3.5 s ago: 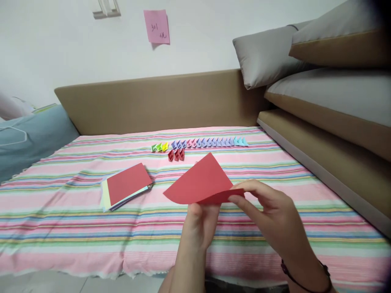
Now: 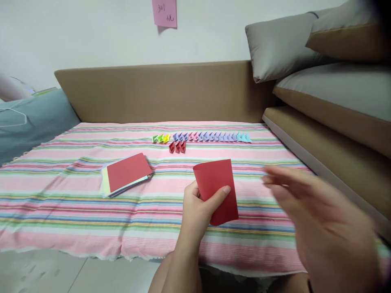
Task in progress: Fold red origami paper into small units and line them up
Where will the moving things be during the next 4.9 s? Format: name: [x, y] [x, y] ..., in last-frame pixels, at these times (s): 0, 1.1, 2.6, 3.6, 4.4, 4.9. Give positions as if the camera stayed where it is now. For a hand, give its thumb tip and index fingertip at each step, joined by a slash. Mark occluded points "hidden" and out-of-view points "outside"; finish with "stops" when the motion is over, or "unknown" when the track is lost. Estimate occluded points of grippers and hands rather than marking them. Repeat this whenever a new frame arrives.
red origami paper sheet: [218, 190] [230, 198] [230, 199] [236, 203] stops
left hand: [230, 186]/[220, 191] [246, 194]/[237, 192] [244, 189]/[236, 193] [249, 192]/[221, 164] [238, 193]/[241, 180] [241, 195]/[244, 184]
right hand: [262, 198]/[257, 181] [243, 182]/[242, 185] [244, 181]/[236, 179] [248, 178]/[243, 184] [247, 179]/[241, 177] [249, 179]/[245, 181]

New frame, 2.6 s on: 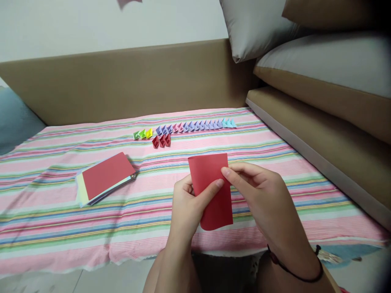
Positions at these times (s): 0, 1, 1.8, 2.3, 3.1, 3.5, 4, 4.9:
red origami paper sheet: [211, 190] [218, 193] [216, 192] [218, 192] [216, 191] [215, 189] [214, 190] [215, 199]
left hand: [225, 179]/[218, 183] [229, 181]/[202, 155] [220, 183]/[222, 169] [223, 185]/[226, 173] [226, 188]/[225, 173] [225, 188]/[226, 175] [223, 188]/[224, 175] [213, 176]/[183, 149]
right hand: [224, 170]/[217, 169] [229, 166]/[225, 173] [228, 168]/[222, 165] [230, 167]/[226, 169] [228, 167]/[225, 169] [230, 166]/[226, 169] [229, 166]/[224, 170] [220, 177]/[217, 184]

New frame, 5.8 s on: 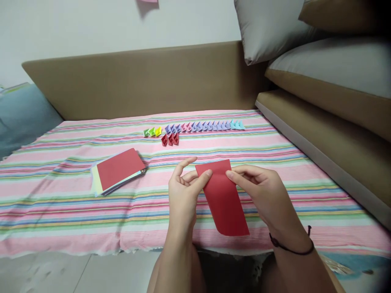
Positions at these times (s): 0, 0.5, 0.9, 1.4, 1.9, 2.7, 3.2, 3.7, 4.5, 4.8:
red origami paper sheet: [223, 197] [227, 197] [227, 202] [226, 206] [221, 205] [219, 186] [216, 183] stops
left hand: [214, 170]/[197, 158] [207, 171]/[194, 161] [205, 170]/[191, 159] [199, 168]/[187, 159] [195, 166]/[187, 156] [233, 184]/[226, 173] [229, 178]/[221, 172] stops
right hand: [228, 173]/[223, 175] [230, 172]/[227, 175] [229, 173]/[228, 178] [226, 175]/[225, 182] [224, 174]/[222, 180] [234, 165]/[230, 166] [229, 175]/[230, 176] [229, 173]/[228, 174] stops

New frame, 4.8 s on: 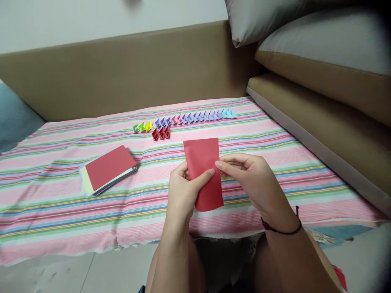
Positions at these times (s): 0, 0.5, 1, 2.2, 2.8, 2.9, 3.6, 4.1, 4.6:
red origami paper sheet: [204, 174] [204, 173] [203, 172] [212, 170] [210, 177] [211, 177] [208, 180] [208, 174] [209, 169]
left hand: [217, 168]/[209, 162] [215, 167]/[209, 163] [215, 166]/[207, 163] [203, 167]/[197, 157] [199, 163]/[186, 151] [199, 163]/[185, 149] [184, 158]/[170, 147] [198, 161]/[202, 164] [205, 163]/[209, 167]
right hand: [216, 163]/[214, 165] [216, 162]/[214, 163] [213, 166]/[212, 167] [220, 164]/[223, 166] [219, 168]/[219, 171] [219, 168]/[218, 171] [217, 171]/[216, 175] [217, 166]/[216, 168] [218, 162]/[217, 164]

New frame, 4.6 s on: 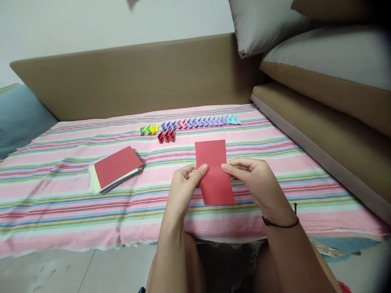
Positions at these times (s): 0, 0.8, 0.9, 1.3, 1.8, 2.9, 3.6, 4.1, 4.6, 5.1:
red origami paper sheet: [214, 173] [190, 157] [186, 156] [179, 157] [205, 165] [213, 165] [212, 166] [218, 159] [223, 151] [214, 156]
left hand: [211, 166]/[213, 170] [206, 160]/[198, 160] [202, 158]/[193, 159] [194, 158]/[187, 156] [219, 171]/[213, 167] [215, 165]/[215, 166] [207, 166]/[205, 175] [215, 175]/[207, 175] [211, 167]/[205, 166] [199, 160]/[200, 160]
right hand: [223, 166]/[221, 168] [213, 177]/[211, 171] [209, 174]/[209, 171] [206, 170]/[206, 170] [218, 162]/[216, 165] [222, 163]/[220, 161] [221, 164]/[220, 163] [230, 157]/[228, 157] [235, 153]/[233, 154] [229, 157]/[228, 152]

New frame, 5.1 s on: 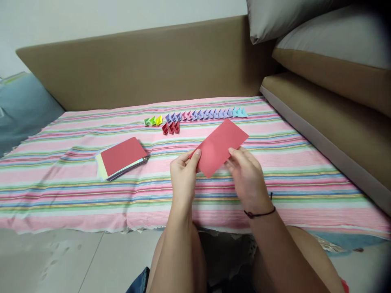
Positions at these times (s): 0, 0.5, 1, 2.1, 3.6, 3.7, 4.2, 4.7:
red origami paper sheet: [219, 147] [220, 169] [222, 167] [220, 144] [214, 170] [214, 170] [217, 153] [217, 157]
left hand: [203, 150]/[205, 150] [213, 162]/[217, 161] [216, 161]/[219, 162] [201, 149]/[201, 149] [204, 151]/[202, 153] [202, 150]/[200, 153] [218, 153]/[216, 145] [202, 151]/[210, 149]
right hand: [234, 148]/[234, 143] [229, 161]/[226, 166] [224, 160]/[222, 167] [249, 147]/[240, 148] [224, 167]/[225, 177] [224, 169]/[225, 177] [221, 157]/[223, 163] [235, 148]/[233, 151]

